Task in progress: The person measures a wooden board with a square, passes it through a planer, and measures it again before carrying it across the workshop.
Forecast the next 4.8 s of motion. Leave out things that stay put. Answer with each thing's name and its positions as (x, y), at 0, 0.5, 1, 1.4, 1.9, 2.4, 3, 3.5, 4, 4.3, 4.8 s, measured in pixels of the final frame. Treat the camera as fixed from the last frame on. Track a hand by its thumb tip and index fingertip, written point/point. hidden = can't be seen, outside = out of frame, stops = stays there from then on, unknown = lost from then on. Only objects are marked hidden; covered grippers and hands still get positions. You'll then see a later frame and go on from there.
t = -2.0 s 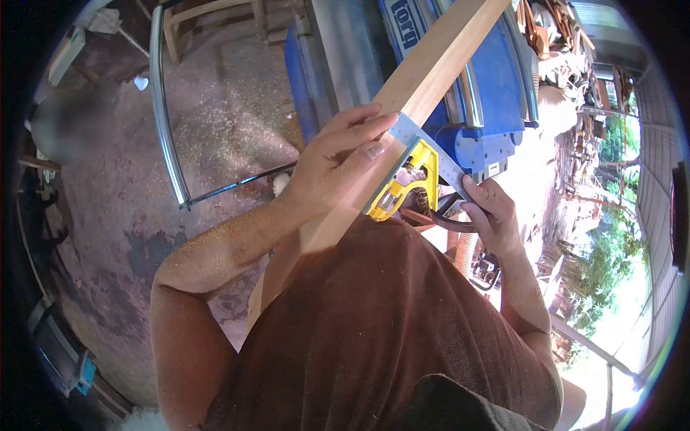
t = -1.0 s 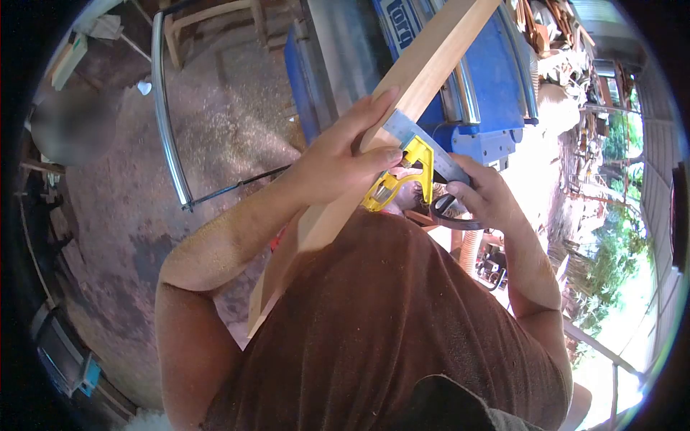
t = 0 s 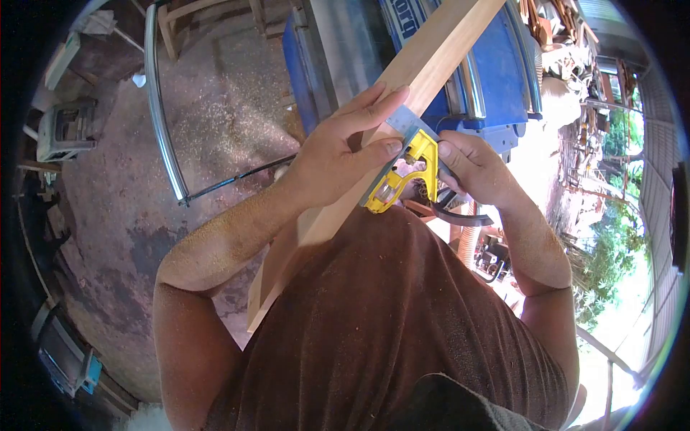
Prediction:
long wooden board: (382, 129) (381, 125) (389, 117) (405, 72) (405, 25) (377, 17) (358, 19) (368, 17) (360, 17) (357, 17) (339, 16)
yellow combination square: (426, 151) (427, 148) (454, 133) (502, 72) stops
planer handwheel: (461, 207) (461, 207) (461, 207) (461, 207) (461, 207) (467, 199) (470, 200) (467, 199) (469, 201) (471, 202) (478, 204)
left hand: (393, 147)/(402, 93) (381, 139)/(388, 104) (389, 142)/(375, 83) (388, 119)/(359, 89) (336, 99)/(334, 108) (290, 42)/(305, 69) (277, 51)/(290, 73) (282, 44)/(294, 72) (275, 51)/(290, 76) (269, 53)/(284, 80) (248, 57)/(267, 86)
right hand: (438, 140)/(443, 167) (440, 142)/(446, 166) (473, 125)/(471, 149) (512, 77)/(508, 84) (504, 206)/(508, 202) (469, 215)/(487, 202) (460, 216)/(478, 202) (459, 202)/(473, 197) (470, 201)/(479, 198) (468, 205)/(478, 198) (480, 212)/(501, 218)

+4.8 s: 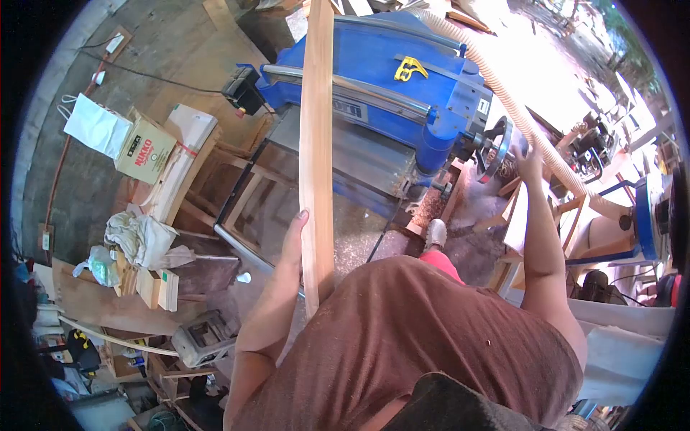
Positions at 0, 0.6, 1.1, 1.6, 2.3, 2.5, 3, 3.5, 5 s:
long wooden board: (316, 156) (302, 213) (294, 253) (285, 246) (287, 223) (287, 221) (293, 212) (292, 209) (305, 186)
left hand: (302, 209)/(325, 214) (291, 280)/(307, 282) (265, 309)/(262, 315) (281, 301)/(264, 271) (285, 258)/(275, 232) (287, 253)/(277, 227) (294, 240)/(284, 214) (301, 228)/(291, 202) (324, 186)/(303, 165)
right hand: (511, 145)/(526, 130) (316, 187)/(303, 195) (299, 242)/(293, 245) (304, 213)/(303, 221) (335, 182)/(340, 176) (376, 102)/(382, 78) (385, 105)/(390, 83) (384, 105)/(390, 83) (392, 100)/(395, 87)

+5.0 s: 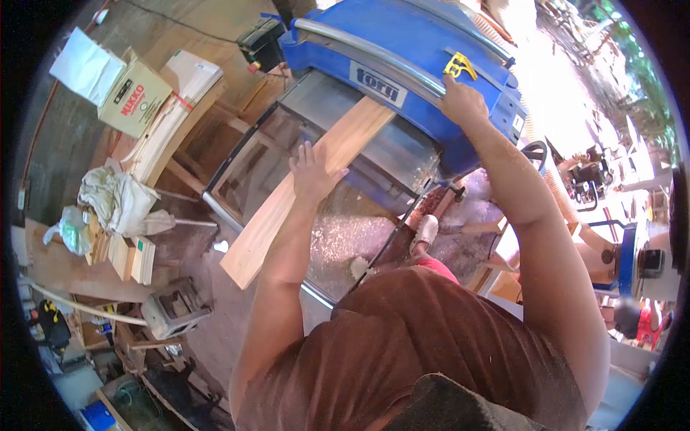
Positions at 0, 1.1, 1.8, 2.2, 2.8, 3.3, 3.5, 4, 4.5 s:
long wooden board: (321, 164) (339, 144) (365, 116) (370, 115) (370, 113) (368, 112) (366, 114) (365, 121) (365, 121)
left hand: (343, 168)/(322, 140) (266, 224)/(244, 214) (283, 207)/(260, 196) (293, 200)/(267, 190) (314, 192)/(285, 176) (339, 191)/(307, 171) (347, 194)/(317, 172) (373, 214)/(355, 199) (401, 234)/(386, 231)
right hand: (445, 95)/(449, 82) (437, 95)/(447, 82) (446, 97)/(450, 89) (447, 98)/(451, 89) (447, 97)/(451, 89) (448, 98)/(451, 89) (448, 97)/(451, 88) (458, 95)/(460, 79) (502, 96)/(503, 78)

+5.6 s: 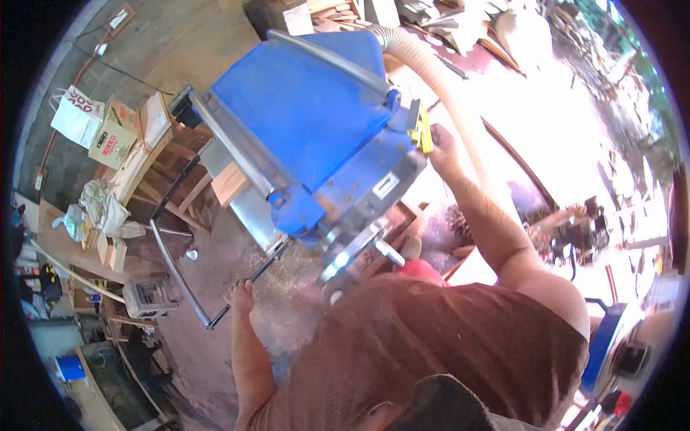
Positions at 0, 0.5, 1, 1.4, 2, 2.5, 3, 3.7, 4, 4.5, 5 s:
long wooden board: (230, 183) (230, 183) (230, 183) (230, 183) (230, 183) (404, 51) stops
yellow combination square: (422, 127) (478, 134) (495, 72) (482, 58) (456, 47) (440, 49) (435, 53) (429, 49) (431, 49) (434, 52) (437, 52)
left hand: (248, 281)/(246, 279) (249, 279)/(244, 276) (239, 152)/(223, 142) (369, 59)/(343, 53) (355, 65)/(343, 62) stops
right hand: (420, 137)/(421, 133) (470, 133)/(469, 139) (489, 80)/(489, 87) (478, 62)/(480, 68) (444, 46)/(446, 51) (424, 48)/(429, 53) (415, 51)/(419, 55) (414, 51)/(417, 54) (414, 50)/(418, 52) stops

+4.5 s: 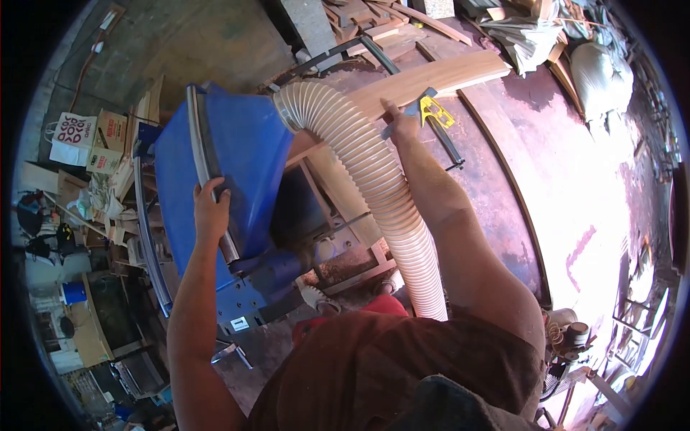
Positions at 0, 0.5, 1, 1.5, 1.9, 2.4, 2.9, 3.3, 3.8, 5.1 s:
long wooden board: (373, 100) (380, 96) (409, 90) (575, 125) hidden (632, 347) (600, 277) (585, 308) (583, 360) outside
yellow combination square: (427, 106) (438, 101) (481, 102) (602, 182) hidden hidden (570, 380) (580, 374) (572, 397) (545, 372)
left hand: (226, 188)/(221, 176) (226, 187)/(220, 176) (225, 189)/(220, 177) (227, 189)/(221, 176) (401, 189)/(411, 135) (583, 306)/(575, 302) (518, 237)/(531, 268) (520, 270)/(537, 268) (526, 312)/(538, 300) outside/(568, 319)
right hand: (389, 99)/(397, 98) (401, 93)/(408, 91) (449, 82)/(455, 85) (589, 143)/(588, 151) unknown

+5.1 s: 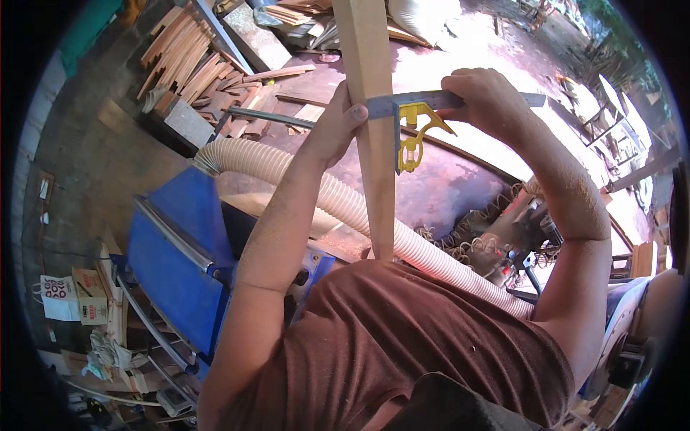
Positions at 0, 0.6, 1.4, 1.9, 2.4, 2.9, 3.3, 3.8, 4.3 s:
long wooden board: (371, 81) (362, 77) (270, 76) (109, 298) outside outside outside outside outside
yellow combination square: (416, 110) (410, 107) (418, 120) (286, 190) (190, 353) (178, 294) stops
left hand: (364, 107)/(369, 76) (359, 104)/(362, 76) (251, 101)/(282, 94) (47, 321)/(58, 276) unknown
right hand: (443, 111)/(456, 94) (433, 108)/(446, 92) (427, 124)/(432, 118) (309, 188)/(302, 182) (205, 350)/(197, 334) (187, 290)/(183, 274) (136, 329)/(126, 319) (135, 309)/(131, 303) (134, 323)/(128, 315)

